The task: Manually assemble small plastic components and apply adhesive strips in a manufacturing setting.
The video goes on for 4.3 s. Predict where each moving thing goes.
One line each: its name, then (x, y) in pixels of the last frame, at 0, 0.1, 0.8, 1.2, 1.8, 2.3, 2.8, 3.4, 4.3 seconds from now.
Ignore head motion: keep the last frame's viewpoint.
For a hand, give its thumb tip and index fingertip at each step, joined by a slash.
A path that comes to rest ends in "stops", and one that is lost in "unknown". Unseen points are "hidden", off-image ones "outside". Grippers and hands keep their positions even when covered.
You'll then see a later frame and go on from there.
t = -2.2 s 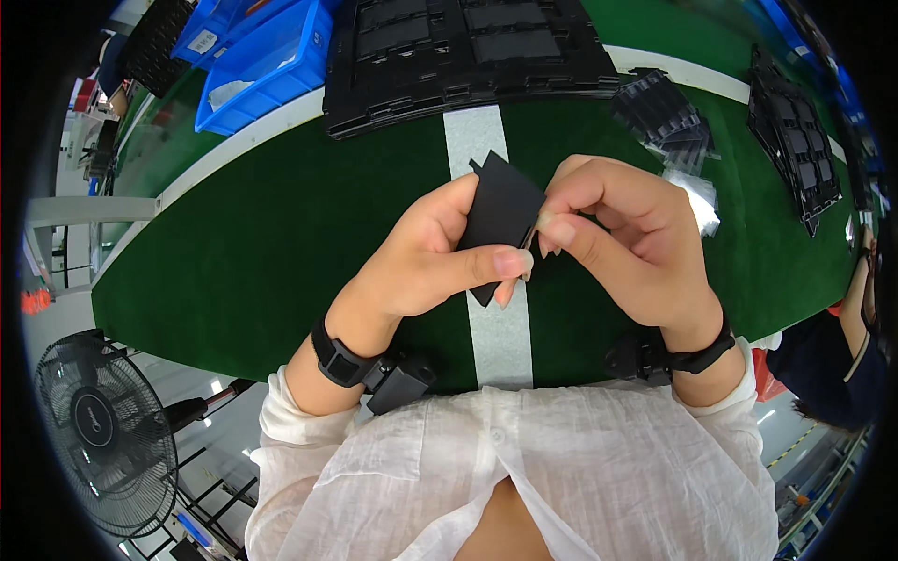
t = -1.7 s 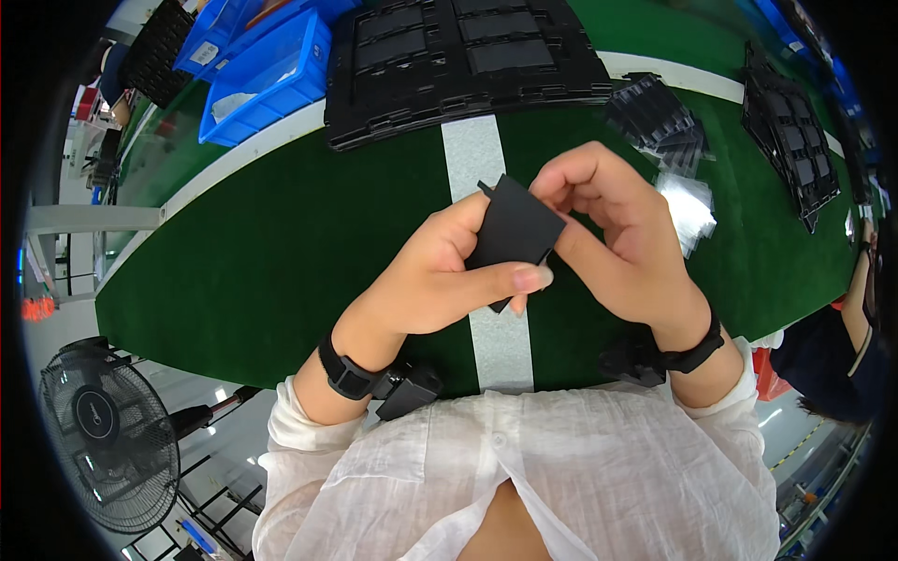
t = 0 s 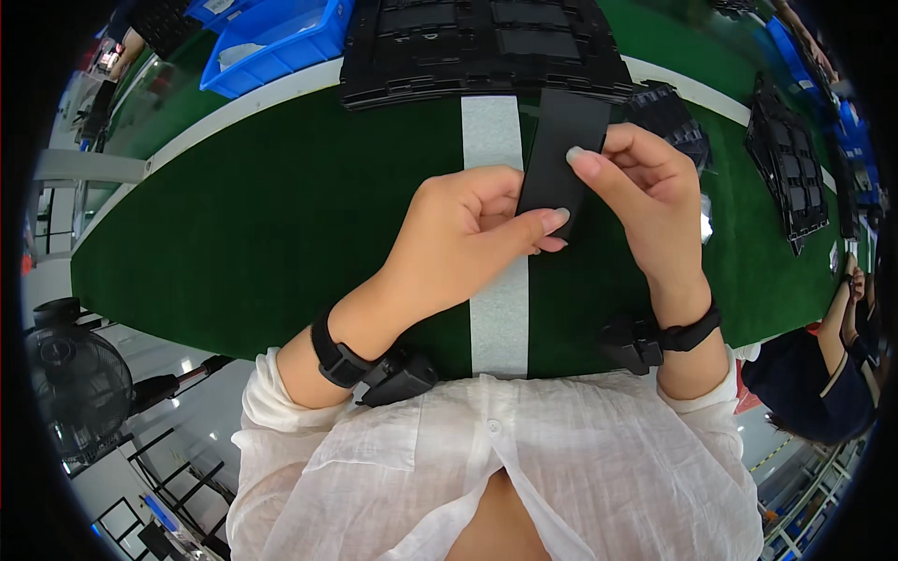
black rectangular battery-like component: (564, 164) (565, 162) (534, 195) (535, 193) (536, 198) (533, 198) (541, 172) (523, 213) (537, 173)
left hand: (550, 230)/(552, 210) (531, 194)/(533, 175) (520, 157)/(501, 162) unknown
right hand: (578, 149)/(579, 158) (569, 157)/(570, 156) (535, 186)/(550, 181) (544, 188)/(556, 185) (547, 191)/(552, 184) (540, 192)/(547, 182) (558, 183)/(551, 182) (549, 214)/(521, 207) (551, 167)/(514, 192)

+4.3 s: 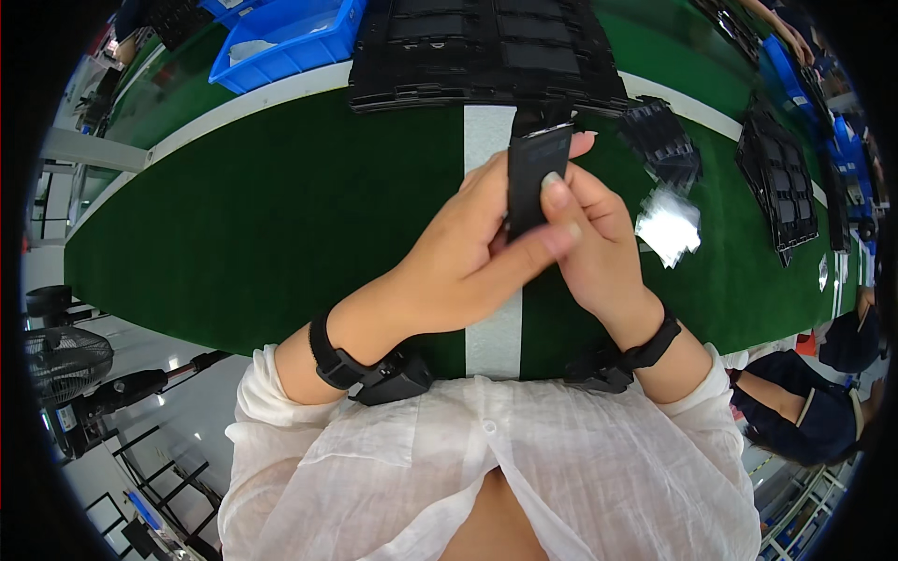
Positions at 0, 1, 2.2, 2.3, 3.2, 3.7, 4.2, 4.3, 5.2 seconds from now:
black rectangular battery-like component: (537, 180) (545, 191) (525, 202) (531, 205) (529, 203) (535, 204) (538, 217) (543, 216) (491, 197)
left hand: (567, 236)/(573, 137) (544, 213)/(572, 156) (501, 173)/(534, 120) (504, 182)/(541, 125) (513, 188)/(507, 147) (509, 201)/(482, 139) (520, 216)/(538, 133) (538, 237)/(538, 129) (474, 142)/(447, 170)
right hand: (551, 174)/(514, 197) (580, 182)/(586, 191) (536, 199)/(534, 214) (542, 203)/(537, 215) (544, 204)/(541, 214) (558, 199)/(541, 215) (554, 199)/(539, 224) (558, 193)/(540, 219) (531, 194)/(494, 220)

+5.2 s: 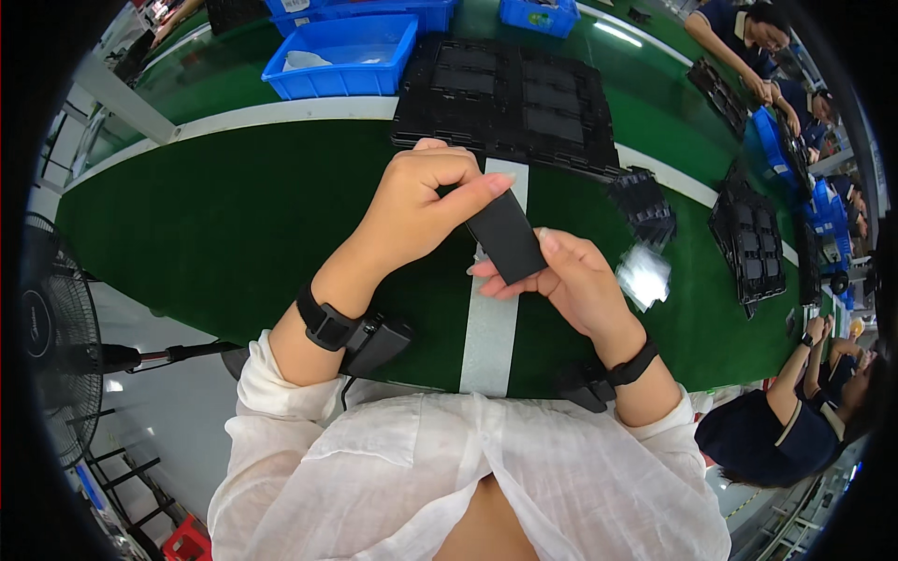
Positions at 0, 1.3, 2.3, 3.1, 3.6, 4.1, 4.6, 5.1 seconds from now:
black die-cut adhesive film sheet: hidden hidden (640, 193) (570, 236) (538, 180) (512, 178) (516, 179) (518, 172)
second black die-cut adhesive film sheet: hidden hidden (643, 198) (572, 241) (558, 211) (630, 192) hidden hidden
left hand: (497, 187)/(470, 206) (420, 113)/(437, 154) unknown
right hand: (537, 235)/(503, 253) (646, 151)/(649, 146) (663, 183)/(669, 190) (588, 197)/(591, 206) (577, 207)/(572, 215) (645, 193)/(651, 193) (573, 196)/(577, 187) (571, 195)/(579, 186)

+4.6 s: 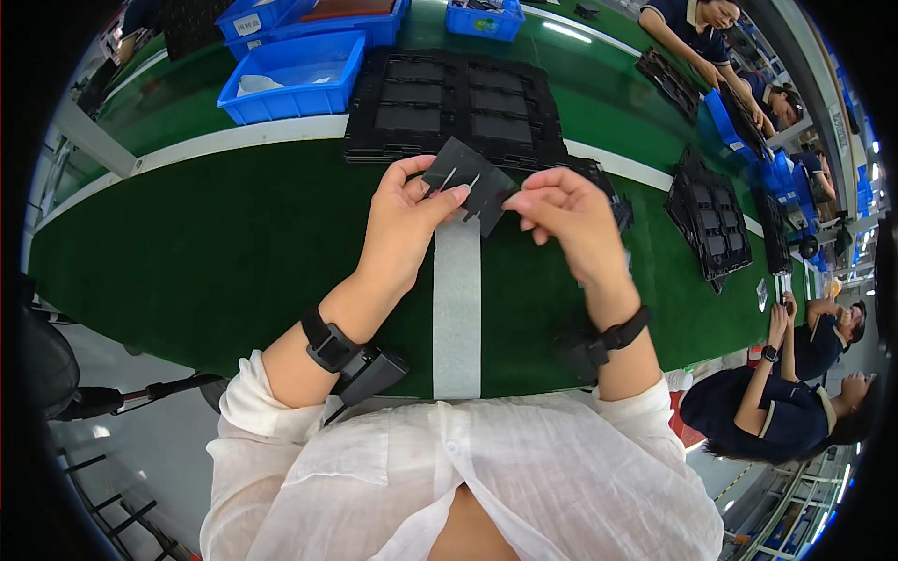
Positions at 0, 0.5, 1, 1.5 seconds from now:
black die-cut adhesive film sheet: (470, 185) (471, 178) (468, 227) (471, 225)
left hand: (464, 190)/(443, 163) (460, 180)/(440, 152) (467, 210)/(464, 146) (474, 214)/(467, 158)
right hand: (527, 197)/(531, 187) (525, 195)/(532, 186) (518, 220)/(524, 209) (514, 210)/(523, 201)

